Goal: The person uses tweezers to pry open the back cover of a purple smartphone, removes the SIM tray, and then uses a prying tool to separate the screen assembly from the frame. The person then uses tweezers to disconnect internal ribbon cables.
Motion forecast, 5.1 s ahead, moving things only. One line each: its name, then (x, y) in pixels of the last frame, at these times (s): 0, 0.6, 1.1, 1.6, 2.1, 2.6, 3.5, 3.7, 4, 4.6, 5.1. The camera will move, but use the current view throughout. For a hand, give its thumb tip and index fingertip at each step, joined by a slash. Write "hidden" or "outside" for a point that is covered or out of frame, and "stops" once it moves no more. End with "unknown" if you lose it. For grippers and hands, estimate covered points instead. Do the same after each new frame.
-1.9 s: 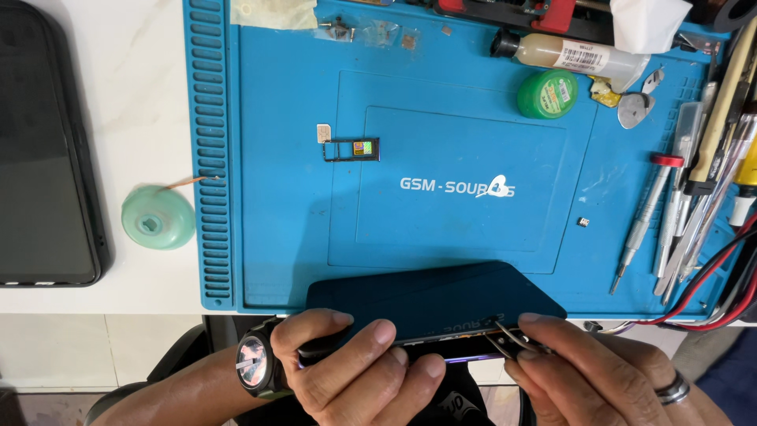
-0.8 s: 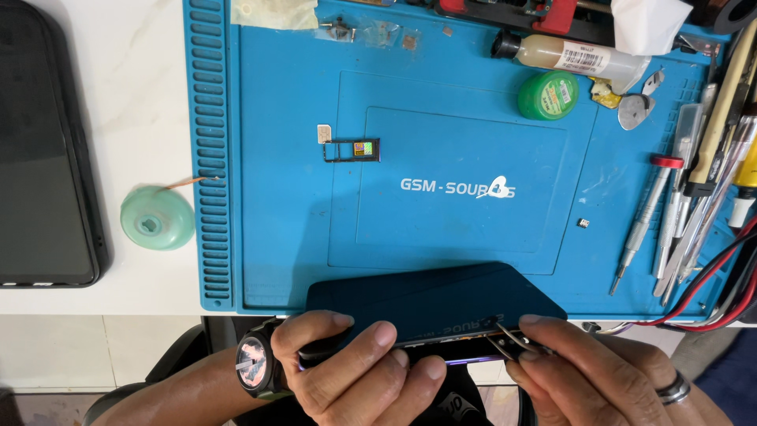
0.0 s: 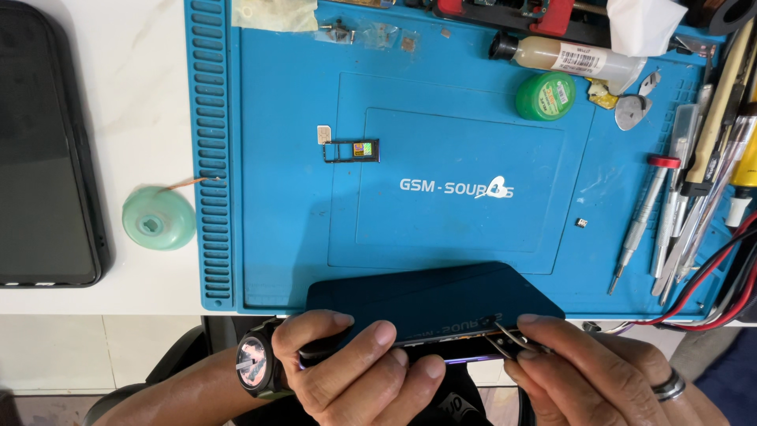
right hand: (506, 367)/(522, 345) (508, 375)/(522, 342) (511, 371)/(524, 344) (505, 353)/(525, 341) (509, 363)/(524, 346) (506, 358)/(522, 345) (510, 379)/(523, 346) (510, 368)/(527, 342) (508, 365)/(525, 340) (512, 387)/(525, 348) (511, 388)/(524, 346)

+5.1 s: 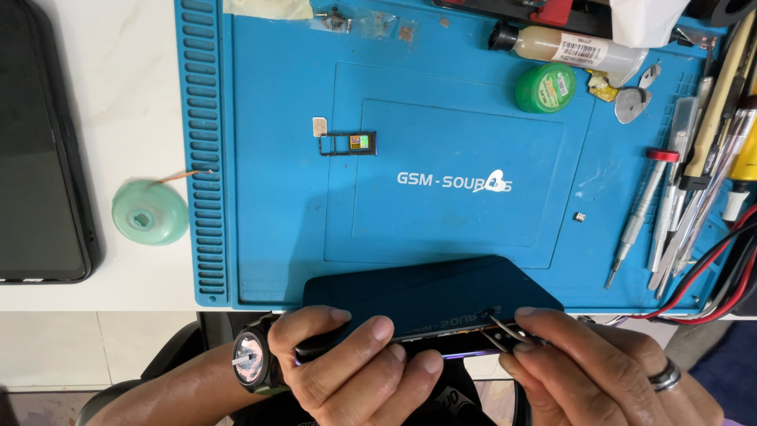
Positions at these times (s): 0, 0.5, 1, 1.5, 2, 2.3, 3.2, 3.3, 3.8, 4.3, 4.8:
metal tweezers: (517, 338) (520, 337) (519, 339) (519, 338) (518, 338) (518, 338) (517, 338) (517, 338) (521, 341) (650, 364) (615, 305)
left hand: (426, 378)/(433, 357) (427, 376)/(434, 357) (427, 373)/(433, 357) (429, 377)/(434, 356) (428, 374)/(433, 357) (427, 379)/(432, 358) (428, 373)/(433, 357) (428, 372)/(431, 356) (428, 371)/(432, 358) (418, 348)/(426, 348) (417, 376)/(421, 375)
right hand: (508, 382)/(522, 340) (511, 374)/(523, 337) (509, 370)/(521, 334) (507, 359)/(524, 335) (509, 372)/(522, 334) (514, 381)/(524, 338) (510, 373)/(521, 337) (509, 367)/(519, 332) (514, 359)/(526, 348) (616, 354)/(678, 367) (619, 302)/(645, 287)

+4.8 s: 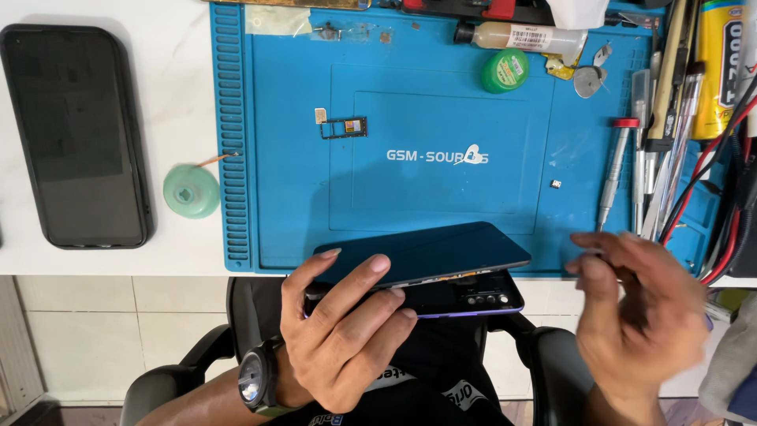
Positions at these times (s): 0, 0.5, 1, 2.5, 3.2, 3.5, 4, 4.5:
smartphone body with black screen: (420, 257) (420, 227) (425, 224) (419, 220) (429, 222) (424, 239) (654, 244) (471, 374)
purple phone back cover: (428, 301) (433, 268) (441, 271) (436, 279) (447, 338) outside (226, 128) (127, 424)
metal tweezers: (594, 260) (598, 281) (513, 242) (493, 249) (583, 221) (567, 200) outside (736, 405)
left hand: (406, 315)/(410, 316) (421, 289)/(398, 283) (423, 296)/(399, 284) (421, 295)/(393, 287) (427, 305)/(387, 281) (363, 366)/(312, 375) (253, 150)/(269, 146) outside
right hand: (597, 258)/(618, 241) (561, 269)/(586, 267) (532, 244)/(530, 239) (515, 252)/(502, 249) (513, 222)/(527, 170) (510, 202)/(527, 190) (744, 331)/outside (624, 390)/(644, 343)

